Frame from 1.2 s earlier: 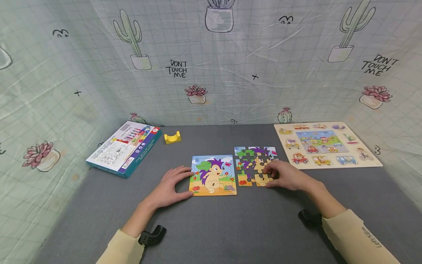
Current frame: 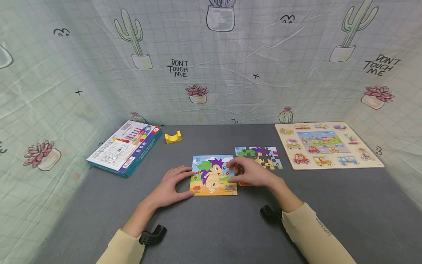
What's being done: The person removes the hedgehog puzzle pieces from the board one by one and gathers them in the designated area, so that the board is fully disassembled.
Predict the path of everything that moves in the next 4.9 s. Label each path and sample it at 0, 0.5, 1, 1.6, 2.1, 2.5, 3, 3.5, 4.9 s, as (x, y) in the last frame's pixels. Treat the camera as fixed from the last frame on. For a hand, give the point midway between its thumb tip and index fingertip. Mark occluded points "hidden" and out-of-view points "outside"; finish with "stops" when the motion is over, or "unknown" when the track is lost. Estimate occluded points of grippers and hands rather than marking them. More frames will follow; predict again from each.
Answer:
orange corner jigsaw piece with a purple-gray patch: (229, 188) (229, 188) (229, 188) (228, 187) (229, 186) (233, 182) (256, 177) (270, 177) (281, 180)
right hand: (227, 176) (223, 180) (223, 183) (224, 180) (224, 177) (232, 173) (251, 168) (268, 168) (279, 173)

